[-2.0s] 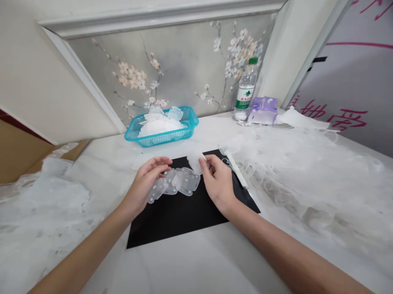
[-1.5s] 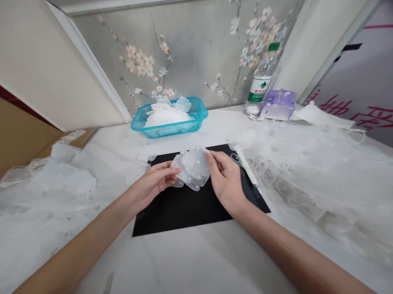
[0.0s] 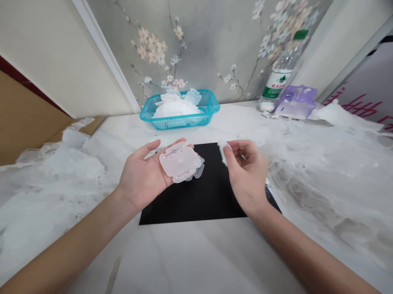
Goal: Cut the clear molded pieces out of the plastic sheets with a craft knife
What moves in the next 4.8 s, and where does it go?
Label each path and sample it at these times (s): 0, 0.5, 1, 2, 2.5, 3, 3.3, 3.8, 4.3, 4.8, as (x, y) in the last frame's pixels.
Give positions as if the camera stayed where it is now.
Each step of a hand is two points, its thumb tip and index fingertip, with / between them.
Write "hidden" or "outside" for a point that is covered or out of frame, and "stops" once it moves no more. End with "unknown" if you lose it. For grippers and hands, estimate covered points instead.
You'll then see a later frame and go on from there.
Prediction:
thick stack of clear molded pieces: (180, 161) (186, 165) (187, 168) (188, 169) (189, 170) (159, 147) (161, 150) (191, 179) (195, 181) (192, 176)
left hand: (164, 142)/(183, 142) (170, 146)/(190, 144) (169, 145)/(191, 145) (175, 157)/(189, 153) (185, 161)/(194, 152) (154, 143)/(165, 132) (155, 144)/(166, 135) (184, 160)/(196, 159) (190, 175)/(200, 160) (191, 184)/(195, 157)
right hand: (226, 150)/(226, 149) (215, 160)/(211, 145) (198, 177)/(200, 176) (215, 151)/(210, 163) (212, 158)/(208, 155) (203, 169)/(198, 171) (196, 181)/(191, 177) (211, 161)/(206, 166) (217, 149)/(211, 159) (207, 156)/(205, 161)

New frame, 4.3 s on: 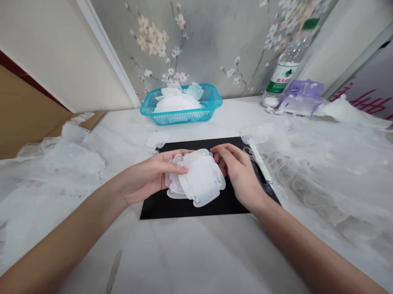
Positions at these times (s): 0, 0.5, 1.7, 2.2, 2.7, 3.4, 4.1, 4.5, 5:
thick stack of clear molded pieces: (196, 176) (193, 171) (165, 148) (183, 164) (188, 164) (188, 167) (174, 97) stops
left hand: (191, 171)/(201, 156) (192, 179)/(196, 152) (161, 148)/(165, 138) (178, 162)/(187, 148) (182, 165)/(188, 142) (181, 161)/(190, 144) (161, 89)/(153, 80) (162, 146)/(152, 134) (162, 142)/(157, 134)
right hand: (219, 144)/(212, 155) (209, 152)/(207, 156) (205, 162)/(203, 166) (202, 179)/(184, 165) (222, 164)/(210, 148) (218, 148)/(210, 153) (211, 149)/(207, 154) (209, 152)/(208, 156) (180, 193)/(174, 178)

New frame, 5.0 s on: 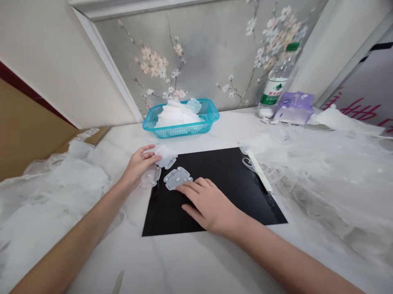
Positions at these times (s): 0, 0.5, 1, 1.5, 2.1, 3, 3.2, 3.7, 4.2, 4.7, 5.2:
small stack of clear molded pieces: (165, 155) (180, 177) (186, 185) (186, 182) (189, 176) (193, 173) (196, 170) (195, 179) (193, 181) (190, 178) (180, 103)
clear molded piece: (177, 178) (215, 166) (187, 180) (198, 165) hidden hidden hidden hidden hidden hidden hidden
clear molded piece: (150, 176) hidden hidden hidden hidden (149, 159) (152, 156) (195, 181) hidden hidden hidden
left hand: (164, 156)/(159, 148) (178, 164)/(184, 165) (181, 169)/(192, 176) (174, 160)/(189, 172) (171, 156)/(178, 155) (149, 154)/(148, 161) (143, 146)/(150, 155) (190, 192)/(197, 176) (190, 187)/(187, 154) (189, 180)/(188, 176) (182, 95)/(178, 95)
right hand: (183, 207)/(177, 192) (223, 166)/(217, 166) (200, 178)/(199, 167) (208, 177)/(203, 172) (202, 170)/(203, 173) (210, 169)/(210, 171) (210, 168)/(212, 171) (207, 172)/(207, 172) (207, 172)/(204, 169) (206, 174)/(206, 176) (191, 181)/(192, 184)

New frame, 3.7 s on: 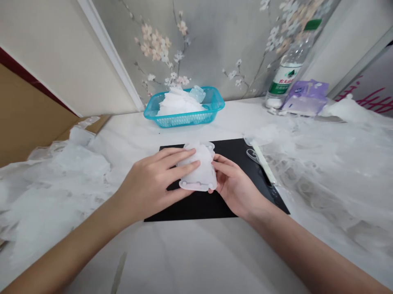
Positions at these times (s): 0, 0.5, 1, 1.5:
small stack of clear molded pieces: (197, 167) (195, 167) (191, 166) (181, 91)
left hand: (191, 180)/(199, 164) (192, 175)/(189, 141) (190, 168)/(189, 164) (185, 79)/(180, 79)
right hand: (210, 161)/(209, 161) (209, 160)/(206, 158) (208, 162)/(208, 165) (192, 170)/(193, 172)

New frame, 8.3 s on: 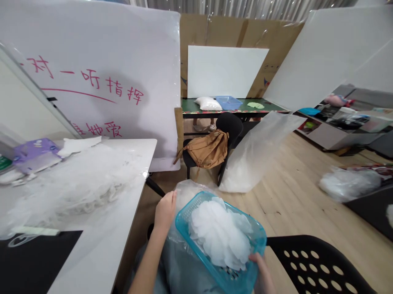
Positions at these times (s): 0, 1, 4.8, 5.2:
teal plastic basket: (220, 243) (198, 195) hidden hidden
large clear plastic bag: (187, 225) (195, 214) outside outside
left hand: (177, 196)/(177, 200) (159, 190)/(163, 194) outside outside
right hand: (246, 248)/(241, 241) (201, 209)/(201, 190) unknown

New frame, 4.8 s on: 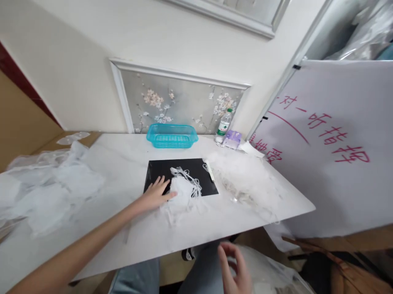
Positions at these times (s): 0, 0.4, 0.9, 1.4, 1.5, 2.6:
clear molded plastic sheet: (183, 196) (178, 192) (179, 201) (179, 196) (179, 189) (178, 183)
left hand: (176, 192)/(172, 180) (169, 204)/(171, 188) (162, 191)/(163, 190) (162, 185)/(163, 186) (159, 182)/(160, 183) (157, 181)/(156, 173)

